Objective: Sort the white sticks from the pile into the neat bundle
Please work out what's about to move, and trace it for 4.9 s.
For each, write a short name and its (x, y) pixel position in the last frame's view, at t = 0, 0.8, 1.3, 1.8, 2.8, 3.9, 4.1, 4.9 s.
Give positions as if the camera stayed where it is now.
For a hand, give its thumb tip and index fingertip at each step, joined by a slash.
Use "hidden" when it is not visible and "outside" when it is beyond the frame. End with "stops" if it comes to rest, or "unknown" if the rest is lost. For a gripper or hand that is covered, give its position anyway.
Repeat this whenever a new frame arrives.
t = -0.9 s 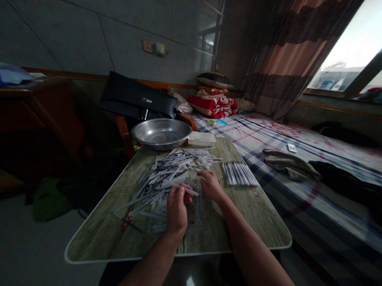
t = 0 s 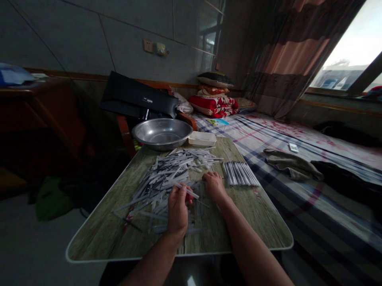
white pen barrel: (187, 191) (188, 190) (183, 185) (181, 185) (197, 190) stops
thin dark pen refill: hidden (202, 178) (210, 177) (212, 179) hidden hidden hidden hidden
left hand: (185, 186)/(187, 189) (187, 186)/(189, 189) (186, 184)/(184, 184) (184, 183)/(182, 183) (192, 186)/(194, 187) (195, 190)/(199, 191) stops
right hand: (206, 181)/(202, 181) (215, 179)/(212, 178) (229, 173)/(231, 173) (231, 175)/(232, 176) (207, 193)/(207, 190) (196, 166)/(192, 167) (194, 164)/(189, 163) (190, 165)/(187, 165)

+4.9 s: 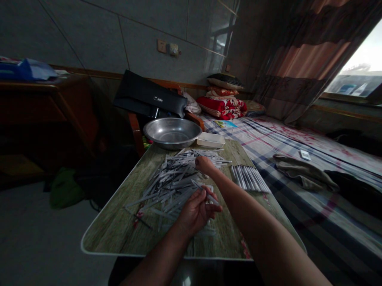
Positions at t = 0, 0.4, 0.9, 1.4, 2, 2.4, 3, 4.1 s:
small dark pen tip: hidden (216, 168) (218, 185) (217, 185) (217, 186) (217, 189) (216, 189) hidden
left hand: (205, 190)/(209, 192) (203, 186)/(204, 187) (201, 185)/(201, 184) stops
right hand: (199, 166)/(196, 165) (217, 170)/(215, 169) (218, 189)/(217, 185) (218, 189)/(216, 186) (217, 188)/(216, 190) (216, 190)/(217, 187) (218, 187)/(220, 199) (219, 187)/(218, 197)

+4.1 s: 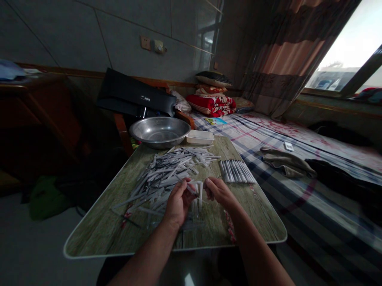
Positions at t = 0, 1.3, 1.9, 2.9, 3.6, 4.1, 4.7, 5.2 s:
white pen barrel: (191, 188) (195, 181) (203, 181) (203, 185) (207, 183) (232, 182) (246, 171) (250, 172)
left hand: (188, 181)/(189, 181) (196, 185)/(200, 187) (200, 189)/(205, 188) (203, 191)/(207, 188) (203, 191)/(207, 187) (201, 192)/(203, 184) (203, 194)/(206, 189) (203, 195)/(207, 190)
right hand: (205, 181)/(205, 191) (213, 170)/(211, 167) (207, 170)/(204, 170) (205, 174)/(205, 179) (206, 176)/(206, 180) (233, 184)/(233, 182) (242, 172)/(241, 170) (237, 179)/(237, 176)

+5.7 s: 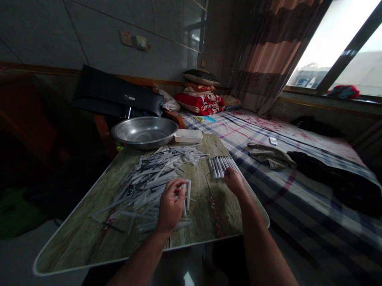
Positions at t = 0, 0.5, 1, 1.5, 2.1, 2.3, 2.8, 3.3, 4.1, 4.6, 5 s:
white pen barrel: (181, 188) (171, 185) (170, 185) (171, 186) (180, 183) (185, 181) (166, 184) (163, 183) (163, 182) (166, 182) (175, 183)
left hand: (183, 188)/(186, 183) (170, 186)/(167, 177) (169, 187)/(167, 178) (172, 186)/(169, 178) (182, 187)/(181, 180) (188, 190)/(183, 181) (166, 183)/(165, 182) (162, 182)/(162, 182) (162, 182)/(162, 182) (168, 180)/(167, 182) (179, 184)/(176, 184)
right hand: (226, 176)/(224, 176) (198, 185)/(195, 184) (194, 186)/(190, 187) (189, 187)/(192, 189) (193, 172)/(194, 173) (187, 178)/(187, 178) (192, 204)/(192, 206) (207, 191)/(208, 192) (205, 191)/(207, 191) (204, 190)/(206, 191) (202, 181)/(203, 179)

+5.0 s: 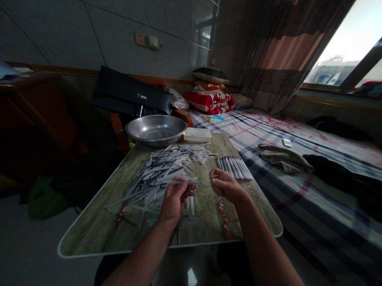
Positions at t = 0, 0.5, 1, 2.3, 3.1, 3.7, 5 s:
white pen barrel: (184, 182) (190, 182) (193, 182) (186, 187) (185, 186) (185, 186) (187, 182)
right hand: (212, 181)/(212, 179) (200, 181)/(199, 181) (202, 179)/(201, 180) (189, 158)/(184, 156) (188, 154)/(184, 153) (186, 155)/(186, 155) (200, 175)/(198, 173)

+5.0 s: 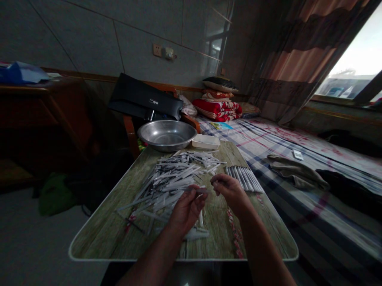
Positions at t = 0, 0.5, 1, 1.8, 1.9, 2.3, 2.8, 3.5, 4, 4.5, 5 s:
white pen barrel: (199, 191) (197, 189) (197, 189) (200, 190) (199, 189) (199, 190) (200, 190) (187, 187) (188, 187) (198, 197) (212, 189)
small dark pen tip: (213, 181) (211, 185) (210, 186) (212, 189) (212, 188) (212, 189) (211, 189) hidden hidden hidden hidden
left hand: (197, 190)/(196, 188) (196, 188)/(195, 186) (197, 189)/(195, 186) (199, 191)/(198, 188) (199, 190)/(198, 187) (199, 190)/(198, 187) (200, 190)/(198, 188) (190, 185)/(188, 184) (188, 185)/(187, 185) (201, 193)/(197, 184) (212, 199)/(214, 196)
right hand: (213, 185)/(211, 182) (212, 189)/(208, 185) (213, 187)/(209, 187) (214, 185)/(217, 196) (215, 184)/(215, 196) (215, 183)/(216, 197) (214, 186)/(215, 196) (211, 185)/(212, 193) (204, 197)/(201, 193) (209, 202)/(205, 197) (222, 178)/(217, 180)

